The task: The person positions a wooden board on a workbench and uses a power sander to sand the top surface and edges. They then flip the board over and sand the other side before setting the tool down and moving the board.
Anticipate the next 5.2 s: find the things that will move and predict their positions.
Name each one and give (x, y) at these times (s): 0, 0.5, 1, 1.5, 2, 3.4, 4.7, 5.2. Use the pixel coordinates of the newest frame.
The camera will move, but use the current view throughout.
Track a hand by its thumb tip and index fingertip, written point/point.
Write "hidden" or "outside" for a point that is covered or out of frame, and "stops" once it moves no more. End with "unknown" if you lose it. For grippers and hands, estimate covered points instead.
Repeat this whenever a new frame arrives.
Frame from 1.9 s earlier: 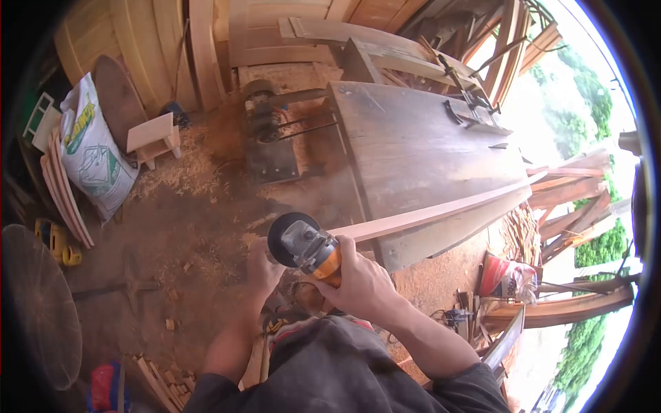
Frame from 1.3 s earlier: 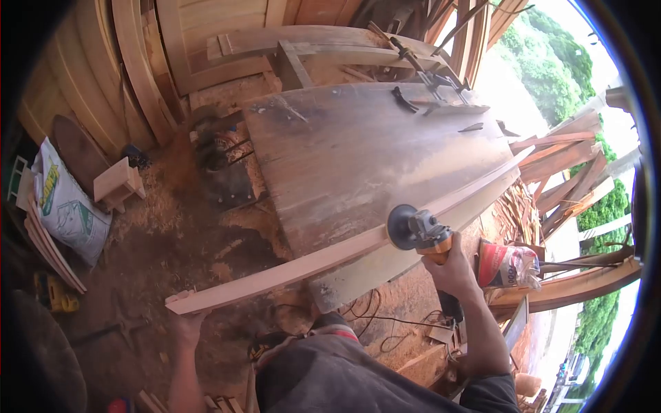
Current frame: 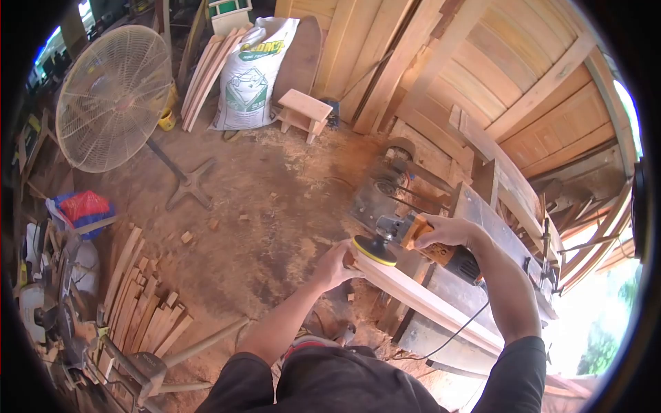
orange and black power sander: (421, 237) (486, 298) (533, 350) (490, 409) (484, 386) outside hidden outside
long pale wooden board with notched end: (444, 313) (480, 326) (507, 348) (495, 360) (512, 374) hidden hidden hidden
left hand: (363, 275)/(357, 244) (374, 282)/(355, 244) (448, 328)/(457, 307) (433, 343)/(447, 336) (429, 342)/(440, 335) (481, 405)/(491, 401) unknown
right hand: (415, 246)/(411, 232) (480, 308)/(478, 293) (529, 356)/(536, 344) (483, 412)/(497, 405) (477, 399)/(489, 387) outside unknown

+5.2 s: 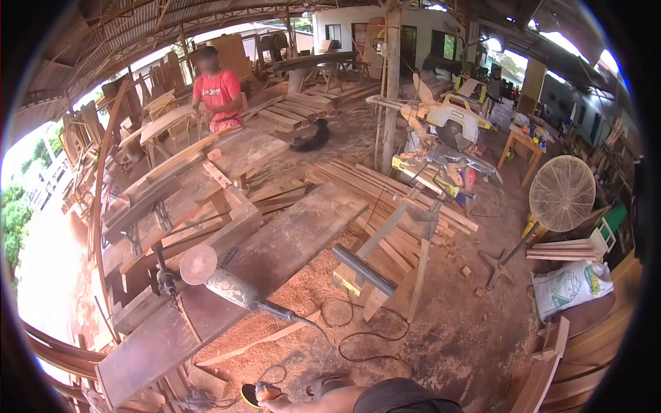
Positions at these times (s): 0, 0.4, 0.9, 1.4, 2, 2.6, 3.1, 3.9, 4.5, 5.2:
orange and black power sander: (265, 394) (256, 400) (245, 410) (236, 412) (234, 402) outside hidden hidden hidden hidden
left hand: (282, 394)/(278, 388) (275, 404)/(272, 400) outside outside outside outside outside unknown
right hand: (249, 388)/(266, 385) (242, 401)/(257, 398) outside/(247, 411) outside (230, 405)/(237, 403) outside unknown

